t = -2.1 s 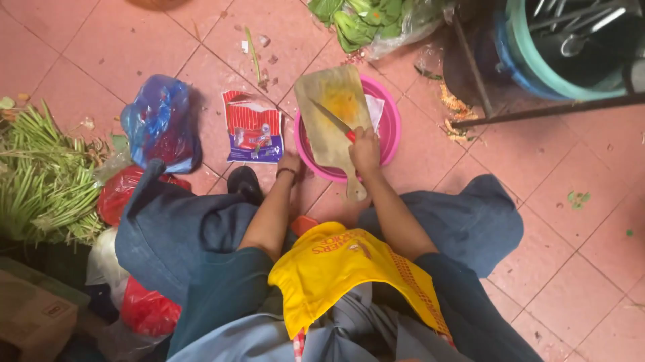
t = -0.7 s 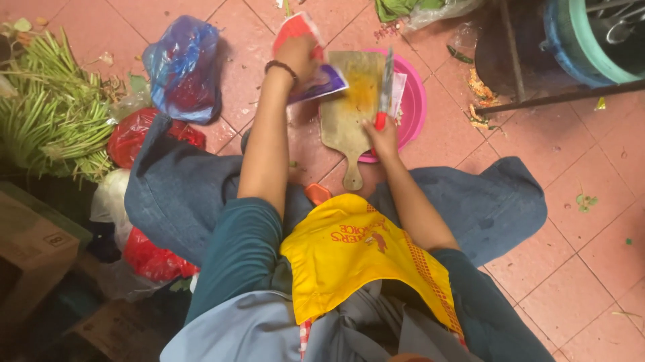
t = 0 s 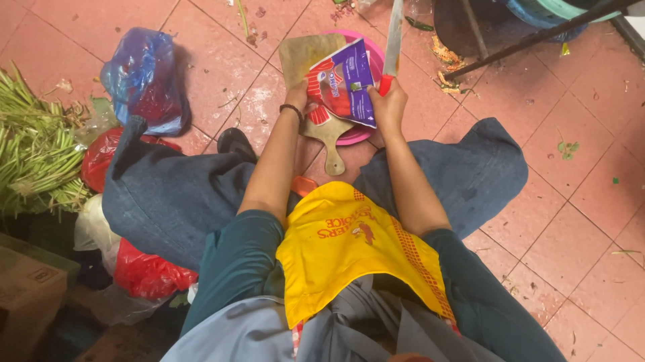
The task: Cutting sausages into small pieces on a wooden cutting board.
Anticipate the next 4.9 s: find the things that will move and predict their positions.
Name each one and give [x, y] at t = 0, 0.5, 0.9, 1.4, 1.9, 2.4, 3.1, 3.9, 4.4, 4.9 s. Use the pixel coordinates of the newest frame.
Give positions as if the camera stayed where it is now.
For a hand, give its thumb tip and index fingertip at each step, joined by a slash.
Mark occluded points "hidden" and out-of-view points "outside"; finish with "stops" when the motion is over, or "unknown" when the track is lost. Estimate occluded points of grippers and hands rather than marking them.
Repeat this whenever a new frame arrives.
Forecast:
red-handled kitchen knife: [392, 50] [378, 31] [384, 18] [378, 101] [346, 132] [351, 106] [343, 108] [348, 116] [351, 124] [336, 112]
wooden cutting board: [314, 85] [314, 85] [314, 85] [314, 85] [314, 85] [314, 85] [314, 85] [314, 85] [321, 82] [301, 76]
purple and red sausage packet: [341, 86] [336, 79] [331, 55] [194, 71] [208, 74] stops
pair of red sausages: hidden hidden hidden [321, 93] [329, 89] [320, 82] [330, 90] [335, 94] [339, 93] [316, 90]
left hand: [307, 79]/[315, 85] [304, 82]/[313, 86] [299, 53]/[311, 60] [242, 56]/[217, 59] [321, 95]/[323, 80] [316, 96]/[313, 78] [326, 103]/[326, 85] [333, 102]/[334, 87] [334, 102]/[333, 88] [316, 96]/[312, 81]
right hand: [370, 86]/[379, 86] [363, 62]/[373, 59] [364, 48]/[374, 45] [378, 120]/[393, 114] [354, 150]/[361, 148] [354, 124]/[363, 123] [350, 131]/[357, 130] [353, 138]/[360, 137] [354, 145]/[360, 144] [342, 135]/[349, 135]

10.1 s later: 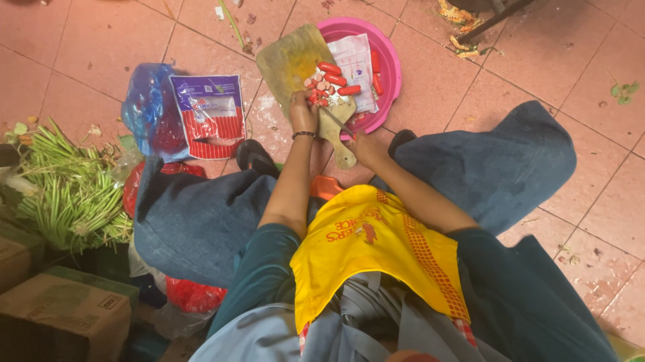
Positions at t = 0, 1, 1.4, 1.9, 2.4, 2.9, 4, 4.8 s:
red-handled kitchen knife: [340, 124] [335, 129] [324, 116] [347, 101] [343, 103] [341, 109] [340, 119] [346, 123]
pair of red sausages: [317, 97] [319, 94] [320, 92] [345, 74] [354, 62] stops
pair of red sausages: [333, 74] [344, 81] [335, 85] [324, 90] [315, 93] [320, 96] [321, 99] [321, 102]
small red sausage: [349, 90] [349, 90] [336, 89] [319, 86] [302, 84] [297, 87] stops
left hand: [316, 105]/[309, 97] [338, 86]/[344, 75] [361, 97]/[364, 89] [323, 89]/[315, 79] [309, 94]/[298, 76] [319, 109]/[313, 89] [321, 106]/[317, 93] [322, 103]/[315, 93]
right hand: [346, 140]/[355, 136] [341, 140]/[349, 136] [345, 138]/[348, 134] [354, 124]/[362, 122] [355, 124]/[364, 122] [354, 129]/[361, 124] [354, 131]/[359, 129] [356, 141]/[362, 137]

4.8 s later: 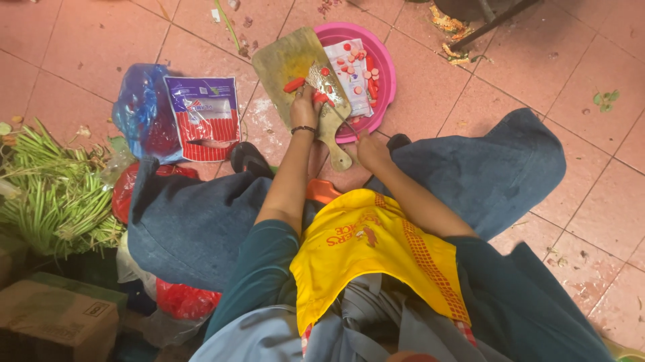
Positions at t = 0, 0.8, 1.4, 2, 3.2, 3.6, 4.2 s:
red-handled kitchen knife: [344, 120] [342, 119] [336, 117] [324, 107] [328, 115] [326, 114] [338, 109]
pair of red sausages: [319, 99] [316, 98] [315, 96] [310, 98] [311, 99] [312, 95] [331, 85]
left hand: [320, 100]/[313, 89] [319, 101]/[312, 91] [316, 100]/[310, 90] [315, 102]/[308, 93] [312, 103]/[304, 95] [309, 101]/[304, 94] [293, 85]/[296, 75]
right hand: [354, 138]/[360, 134] [352, 140]/[360, 133] [345, 136]/[351, 127] [341, 128]/[345, 125] [342, 134]/[349, 128] [336, 131]/[342, 126] [349, 131]/[355, 127]

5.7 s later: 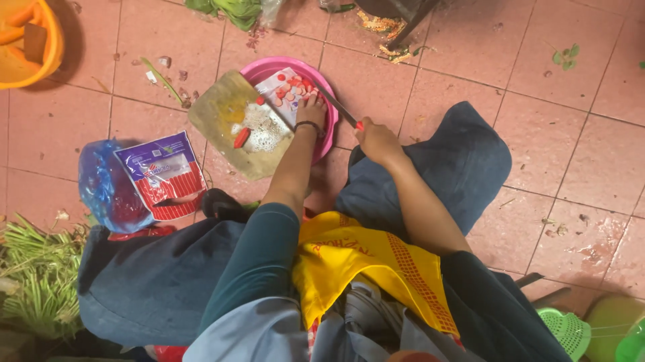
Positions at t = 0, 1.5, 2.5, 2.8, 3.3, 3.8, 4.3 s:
red-handled kitchen knife: [341, 109] [342, 103] [288, 129] [290, 129] [285, 121] [288, 127] [287, 129]
small red sausage: [242, 138] [242, 138] [255, 121] [258, 122] [259, 122] hidden hidden
pair of red sausages: hidden [316, 100] [266, 129] stops
left hand: [321, 125]/[324, 107] [311, 90]/[314, 92] [270, 138]/[251, 117] [274, 138]/[257, 117] [278, 134]/[263, 118] stops
right hand: [357, 130]/[365, 125] [352, 119]/[362, 115] [305, 148]/[311, 139] [309, 148]/[311, 140] [303, 145]/[309, 141] [305, 147]/[312, 142] [301, 143]/[307, 138]

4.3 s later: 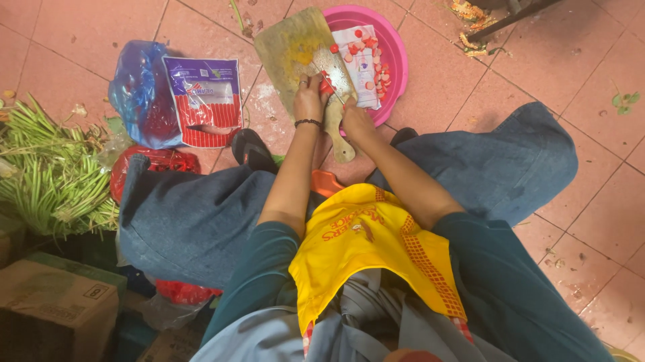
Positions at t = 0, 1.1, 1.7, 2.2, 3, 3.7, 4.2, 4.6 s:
red-handled kitchen knife: [338, 94] [349, 112] [337, 98] [345, 109] [347, 113] [340, 107] [344, 112] [351, 112]
left hand: [330, 94]/[322, 75] [329, 90]/[319, 77] [326, 94]/[319, 78] [326, 95]/[318, 79] [327, 95]/[317, 80] [327, 97]/[317, 83] [326, 99]/[317, 84] [325, 102]/[320, 91]
right hand: [347, 112]/[354, 109] [354, 133]/[364, 125] [346, 117]/[353, 112] [355, 132]/[365, 125] [356, 132]/[363, 127] [345, 122]/[353, 118] [355, 135]/[363, 132] [358, 133]/[368, 129]

